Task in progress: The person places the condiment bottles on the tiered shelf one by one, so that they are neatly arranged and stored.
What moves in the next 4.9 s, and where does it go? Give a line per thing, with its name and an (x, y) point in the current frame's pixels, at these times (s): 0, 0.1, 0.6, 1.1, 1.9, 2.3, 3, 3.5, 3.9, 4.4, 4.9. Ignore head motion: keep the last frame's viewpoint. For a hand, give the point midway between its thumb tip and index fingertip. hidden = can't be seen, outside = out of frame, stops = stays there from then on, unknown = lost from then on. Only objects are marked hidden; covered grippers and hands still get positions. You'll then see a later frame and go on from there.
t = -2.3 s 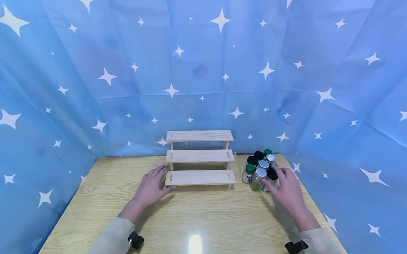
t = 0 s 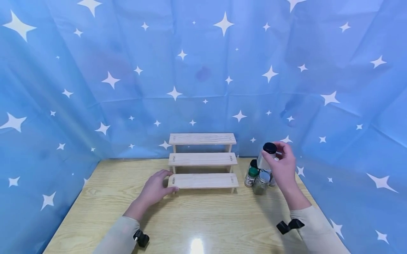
black-lidded jar of white powder: (266, 156) (260, 153) (230, 141) (206, 131) (183, 130) stops
right hand: (272, 148) (266, 144) (234, 133) (210, 123) (186, 121) (184, 123) (204, 134) (238, 159) (263, 171) (267, 178) (267, 180)

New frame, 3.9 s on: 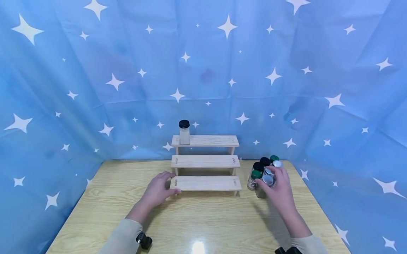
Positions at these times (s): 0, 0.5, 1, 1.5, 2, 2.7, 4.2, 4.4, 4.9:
silver-lidded jar of green herbs: (264, 186) (264, 186) (264, 185) (263, 187) (266, 184) (259, 162) (204, 132) stops
right hand: (267, 174) (270, 181) (270, 183) (269, 185) (273, 182) (265, 157) (207, 126) stops

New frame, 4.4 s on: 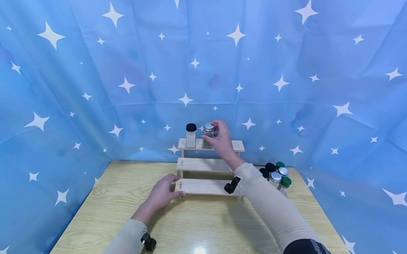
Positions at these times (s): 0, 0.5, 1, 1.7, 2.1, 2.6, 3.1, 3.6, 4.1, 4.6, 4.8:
green-capped bottle with printed label: (258, 186) (258, 186) (258, 186) (258, 186) (258, 186) (258, 186) (258, 186) (258, 188) (259, 187) (258, 174) (256, 169)
right hand: (211, 130) (213, 131) (215, 129) (246, 150) (262, 168) (263, 178) (262, 181) (262, 183) (262, 181) (262, 168) (260, 163)

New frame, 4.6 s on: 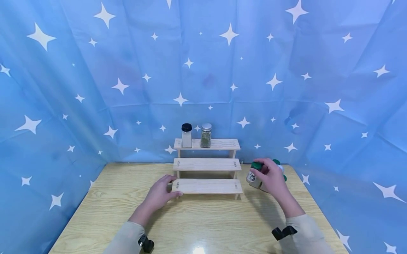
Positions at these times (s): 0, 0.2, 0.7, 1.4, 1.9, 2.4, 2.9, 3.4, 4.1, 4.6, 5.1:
green-capped bottle with printed label: (254, 172) (252, 167) (244, 155) (229, 136) (225, 136) stops
right hand: (257, 166) (255, 161) (246, 148) (232, 130) (228, 129) (229, 128) (237, 139) (254, 152) (273, 168) (274, 174) (273, 175)

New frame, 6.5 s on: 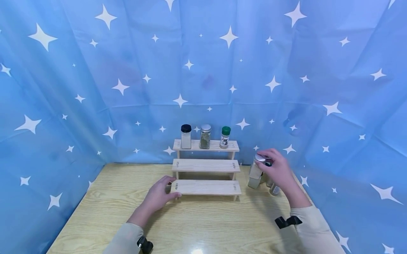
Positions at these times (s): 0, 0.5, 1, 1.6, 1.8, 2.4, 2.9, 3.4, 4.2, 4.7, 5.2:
silver-lidded jar of pale powder: (257, 167) (236, 158) (226, 159) stops
green-capped bottle of grayish spice: (275, 190) (275, 190) (275, 190) (275, 190) (275, 190) (275, 190) (277, 186) (276, 186) (265, 171) (244, 162) (223, 160)
right hand: (262, 158) (241, 148) (231, 151) (229, 150) (233, 151) (277, 167) (283, 177) (283, 179) (272, 165) (251, 156) (227, 154)

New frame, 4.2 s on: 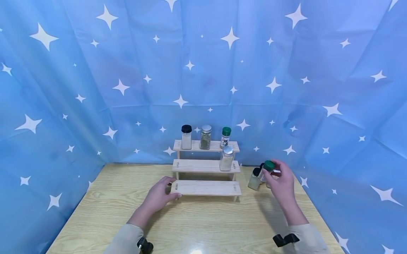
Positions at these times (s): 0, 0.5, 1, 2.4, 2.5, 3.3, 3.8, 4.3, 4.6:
green-capped bottle of grayish spice: (266, 171) (245, 163) (224, 161) (205, 159) stops
right hand: (272, 166) (251, 156) (228, 155) (208, 154) (208, 153) (237, 165) (263, 171) (261, 174) (260, 175)

